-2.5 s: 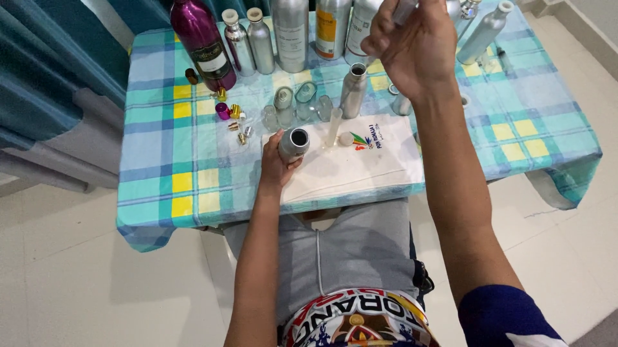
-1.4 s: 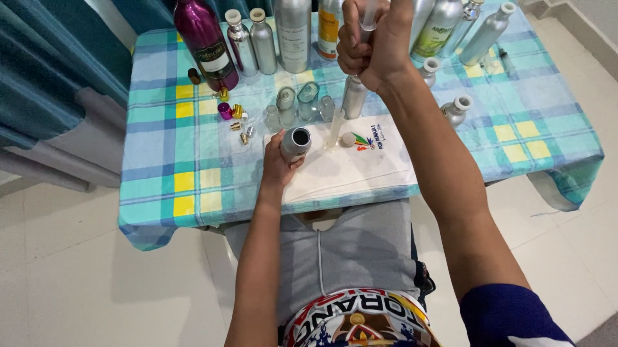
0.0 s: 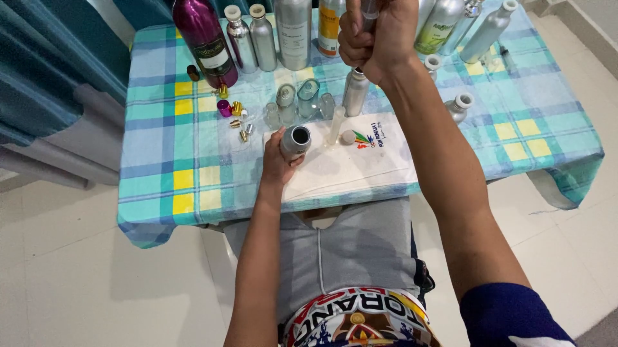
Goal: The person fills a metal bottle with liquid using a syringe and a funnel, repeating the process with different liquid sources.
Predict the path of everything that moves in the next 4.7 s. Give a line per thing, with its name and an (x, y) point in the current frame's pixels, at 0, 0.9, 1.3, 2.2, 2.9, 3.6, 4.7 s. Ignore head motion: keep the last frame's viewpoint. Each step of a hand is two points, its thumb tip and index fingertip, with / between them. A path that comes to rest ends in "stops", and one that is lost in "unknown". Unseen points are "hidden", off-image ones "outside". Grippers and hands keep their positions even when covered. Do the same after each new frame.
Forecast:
clear plastic syringe with long needle: (370, 15) (429, 83) (356, 170) hidden (368, 148) stops
translucent white bottle cap: (348, 138) (348, 138) (348, 138) (349, 138) (373, 95) (308, 138) (306, 138)
right hand: outside/(361, 29) (441, 64)/(414, 94) (342, 174)/(347, 172) (346, 149)/(356, 119) (359, 102)/(371, 103) (307, 146)/(298, 131) (309, 143)/(299, 124)

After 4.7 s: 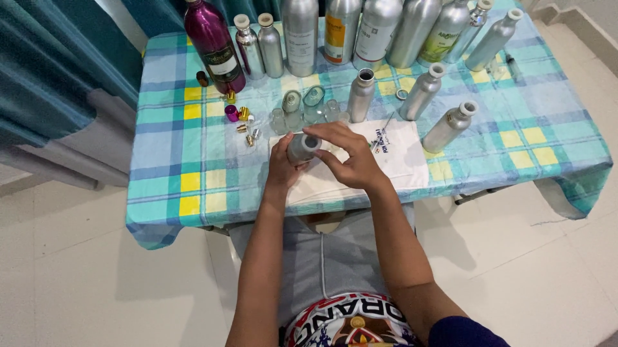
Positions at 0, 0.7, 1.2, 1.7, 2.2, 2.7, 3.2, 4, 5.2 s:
small aluminium bottle: (301, 148) (302, 149) (301, 147) (298, 147) (296, 149) (295, 150) (295, 150) (295, 152) (290, 155)
translucent white bottle cap: (311, 143) (313, 143) (310, 141) (305, 141) (305, 144) (302, 145) (302, 145) (302, 148) (294, 152)
right hand: (314, 148)/(304, 129) (301, 160)/(304, 119) (298, 154)/(304, 119) (308, 149)/(304, 128) (300, 155)/(307, 132) (303, 154)/(302, 133) (299, 155)/(297, 126) (301, 155)/(294, 136) (291, 162)/(287, 138)

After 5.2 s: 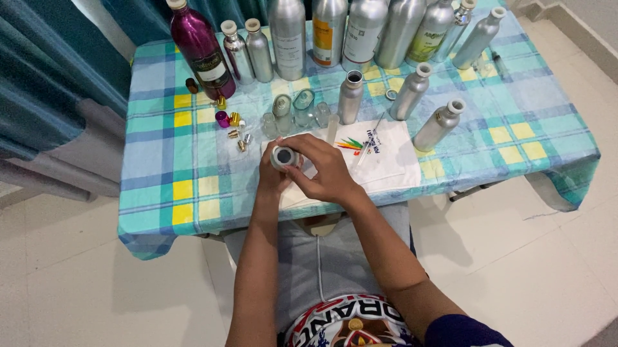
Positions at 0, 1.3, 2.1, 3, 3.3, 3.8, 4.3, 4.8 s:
small aluminium bottle: (281, 159) (281, 132) (385, 74) (375, 92) (369, 93) (358, 95) stops
translucent white bottle cap: (284, 156) (293, 112) (402, 44) (383, 68) stops
small open aluminium bottle: (350, 97) (350, 97) (350, 97) (350, 97) (348, 99) (345, 87) (279, 136) (280, 149)
left hand: (279, 137)/(285, 151) (252, 135)/(280, 129) (267, 133)/(286, 133) (271, 134)/(286, 133) (273, 134)/(286, 133) (275, 135)/(286, 134) (265, 133)/(286, 129) (268, 138)/(284, 138)
right hand: (282, 166)/(276, 143) (285, 128)/(286, 99) (391, 54)/(396, 41) (378, 68)/(381, 48) (345, 77)/(358, 53) (343, 73)/(358, 72) (279, 130)/(280, 104) (282, 144)/(278, 122)

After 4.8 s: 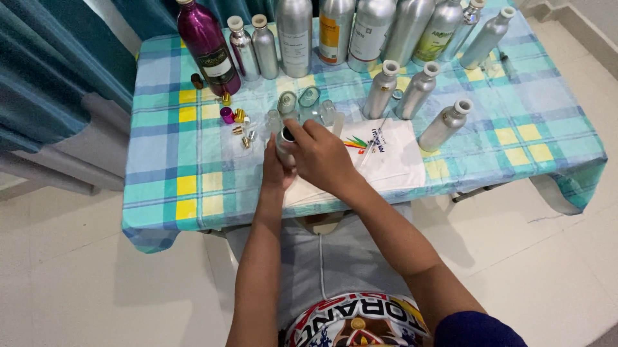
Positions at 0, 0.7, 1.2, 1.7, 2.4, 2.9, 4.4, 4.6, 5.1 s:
clear plastic syringe with long needle: (365, 154) (369, 150) (415, 144) (369, 116) (325, 113) (319, 120) (322, 124) (325, 122) (340, 81)
small open aluminium bottle: (286, 147) (291, 147) (294, 146) (297, 147) (300, 146) (301, 145) (304, 148) (303, 150) (299, 149)
left hand: (274, 137)/(289, 136) (276, 132)/(295, 141) (279, 134)/(292, 144) (283, 132)/(293, 145) (285, 133)/(295, 144) (284, 134)/(295, 143) (289, 136)/(303, 142) (288, 137)/(301, 144) (284, 137)/(293, 147)
right hand: (288, 143)/(285, 121) (367, 171)/(353, 167) (400, 140)/(414, 127) (373, 120)/(396, 94) (326, 107)/(329, 87) (324, 116)/(323, 112) (321, 121)/(342, 99) (320, 127)/(326, 116) (336, 85)/(335, 74)

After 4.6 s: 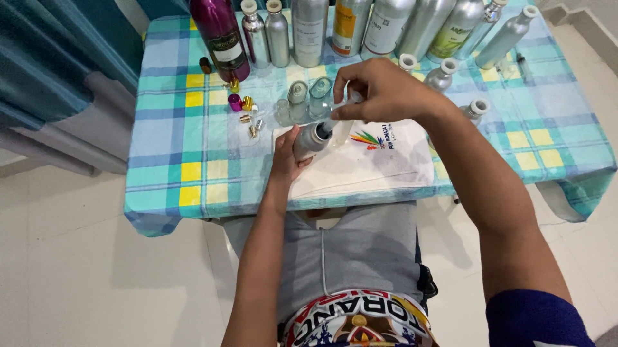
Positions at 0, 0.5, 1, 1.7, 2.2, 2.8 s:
clear plastic syringe with long needle: (338, 113) (359, 70) (395, 20) (393, 28) (389, 28) (397, 22)
right hand: (333, 117)/(340, 106) (354, 74)/(355, 62) outside/(393, 20) outside/(391, 45) outside/(389, 46) outside/(397, 38)

